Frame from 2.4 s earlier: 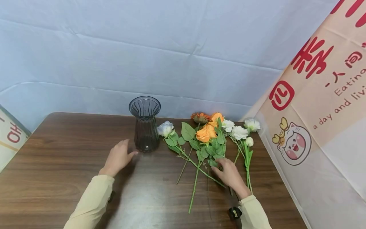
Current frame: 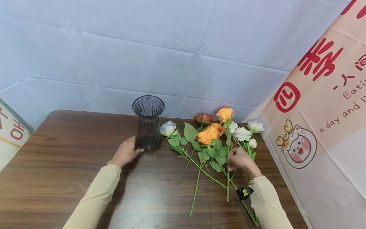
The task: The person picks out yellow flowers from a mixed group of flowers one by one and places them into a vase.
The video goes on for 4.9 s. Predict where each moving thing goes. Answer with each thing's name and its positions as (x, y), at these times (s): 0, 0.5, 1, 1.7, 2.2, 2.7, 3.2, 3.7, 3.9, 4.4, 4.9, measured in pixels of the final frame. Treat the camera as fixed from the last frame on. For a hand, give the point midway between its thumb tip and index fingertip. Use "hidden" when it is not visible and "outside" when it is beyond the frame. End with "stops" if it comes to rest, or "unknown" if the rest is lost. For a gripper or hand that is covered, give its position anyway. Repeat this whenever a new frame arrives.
yellow-orange rose with leafy stem: (228, 144) (230, 142) (231, 137) (223, 137) (223, 137) (223, 135) (223, 134) (224, 124) (226, 119) (224, 104) (221, 89)
right hand: (232, 160) (232, 158) (230, 153) (219, 152) (217, 152) (217, 149) (213, 145) (210, 136) (209, 131) (206, 116) (201, 101)

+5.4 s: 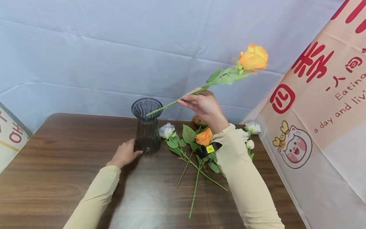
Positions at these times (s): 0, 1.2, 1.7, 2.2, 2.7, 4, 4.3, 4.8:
yellow-orange rose with leafy stem: (210, 85) (189, 92) (161, 100) stops
right hand: (189, 96) (170, 108) (170, 115) (178, 120) (192, 124) (216, 151) (216, 156) (215, 162)

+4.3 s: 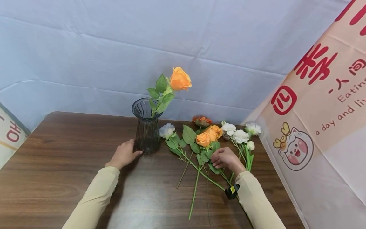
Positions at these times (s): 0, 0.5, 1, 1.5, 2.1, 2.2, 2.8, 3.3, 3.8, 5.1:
yellow-orange rose with leafy stem: (213, 158) (213, 158) (213, 158) (213, 158) (217, 163) (216, 163) (221, 160) (226, 158) (228, 154) (229, 153)
right hand: (216, 157) (215, 163) (218, 161) (226, 165) (228, 174) (228, 173) (230, 169) (233, 165) (234, 160) (232, 156)

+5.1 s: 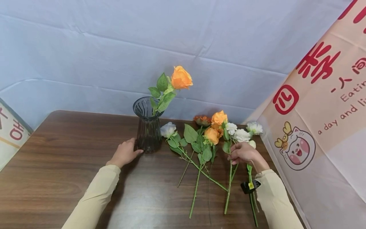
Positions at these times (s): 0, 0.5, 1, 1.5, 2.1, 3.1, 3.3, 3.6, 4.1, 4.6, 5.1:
yellow-orange rose with leafy stem: (230, 151) (229, 151) (228, 150) (226, 149) (223, 146) (221, 142) (221, 141) (220, 136) (220, 125) (218, 116) (217, 108)
right hand: (233, 155) (233, 154) (233, 152) (232, 151) (231, 146) (222, 142) (224, 140) (223, 135) (222, 125) (218, 115) (217, 106)

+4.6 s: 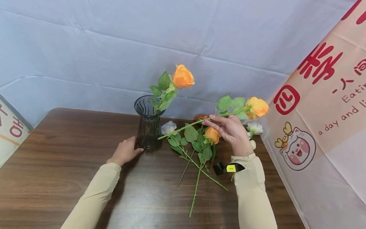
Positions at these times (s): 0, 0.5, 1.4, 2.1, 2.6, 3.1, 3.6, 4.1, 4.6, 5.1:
yellow-orange rose with leafy stem: (219, 116) (218, 107) (220, 92) (216, 90) (209, 91) (202, 93) (198, 95) (192, 96) (185, 97) (185, 97)
right hand: (219, 115) (218, 106) (212, 90) (202, 93) (195, 95) (186, 100) (183, 104) (177, 109) (176, 116) (181, 116)

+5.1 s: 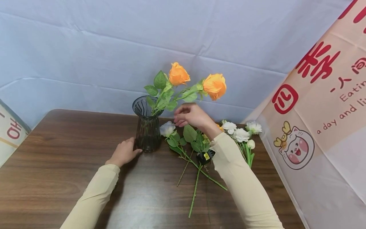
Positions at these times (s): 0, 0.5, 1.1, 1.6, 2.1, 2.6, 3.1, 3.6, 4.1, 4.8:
right hand: (179, 116) (191, 116) (207, 130) (216, 150) (217, 158) (216, 160) (216, 159) (217, 157) (219, 155) (222, 152)

